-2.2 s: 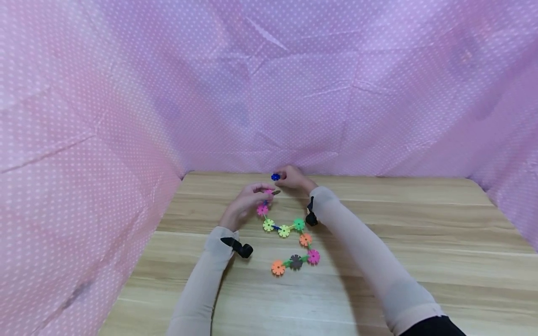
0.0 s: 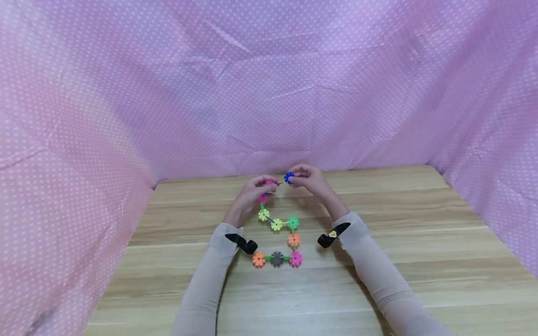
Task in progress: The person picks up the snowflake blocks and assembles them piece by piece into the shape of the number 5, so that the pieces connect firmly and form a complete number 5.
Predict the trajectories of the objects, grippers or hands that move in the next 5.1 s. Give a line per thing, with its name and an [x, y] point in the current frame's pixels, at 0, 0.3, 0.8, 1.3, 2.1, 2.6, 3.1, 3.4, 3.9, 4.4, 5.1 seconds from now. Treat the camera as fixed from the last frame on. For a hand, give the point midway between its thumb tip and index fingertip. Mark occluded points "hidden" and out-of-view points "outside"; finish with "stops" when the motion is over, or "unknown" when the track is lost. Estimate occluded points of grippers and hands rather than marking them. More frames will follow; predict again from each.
blue snowflake block: [289, 177] [287, 180] [285, 180] [284, 179] [285, 179] [284, 179] [284, 180] [284, 180] [286, 183] [296, 177] [301, 174]
multicolored snowflake block chain: [277, 224] [277, 225] [276, 225] [277, 223] [276, 222] [275, 221] [276, 222] [275, 222] [276, 224] [283, 218] [287, 214]
left hand: [275, 184] [274, 184] [274, 185] [276, 183] [276, 183] [276, 181] [277, 181] [277, 182] [277, 184] [262, 201] [262, 244]
right hand: [287, 176] [285, 179] [284, 179] [282, 178] [284, 178] [284, 178] [284, 178] [283, 179] [283, 183] [294, 177] [300, 173]

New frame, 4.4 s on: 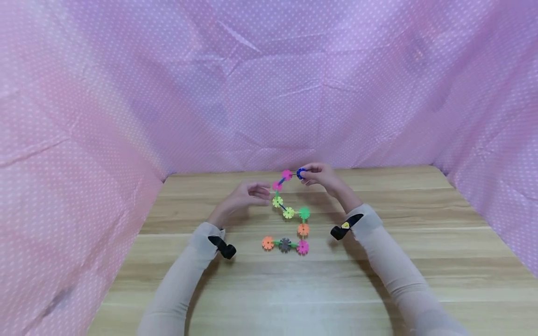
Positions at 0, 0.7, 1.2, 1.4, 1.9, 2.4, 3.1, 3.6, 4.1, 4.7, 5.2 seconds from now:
blue snowflake block: [301, 174] [306, 171] [315, 172] [319, 174] [323, 191] [325, 208] [325, 212] [325, 216] stops
left hand: [268, 196] [268, 237] [265, 230] [264, 219] [255, 198] [256, 197] [251, 209] [257, 199] [251, 199] [248, 217] [252, 217]
right hand: [299, 173] [305, 170] [313, 171] [317, 174] [323, 191] [325, 209] [325, 214] [325, 219] [327, 205] [313, 195] [313, 197]

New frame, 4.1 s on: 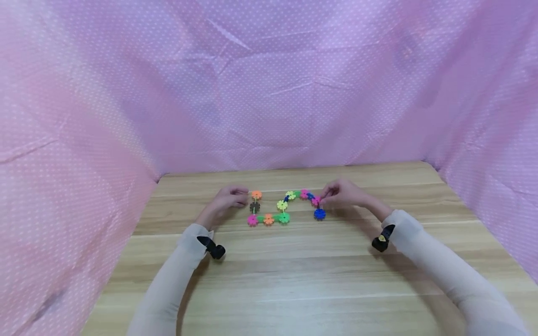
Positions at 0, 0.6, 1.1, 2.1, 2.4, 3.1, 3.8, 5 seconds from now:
blue snowflake block: [319, 214] [319, 214] [319, 215] [297, 234] [288, 239] [273, 243] [270, 244] [273, 238]
left hand: [245, 197] [242, 215] [246, 215] [254, 194] [255, 190] [257, 188] [266, 188] [267, 184]
right hand: [321, 202] [306, 193] [307, 195] [311, 215] [307, 224] [300, 236] [298, 239] [301, 232]

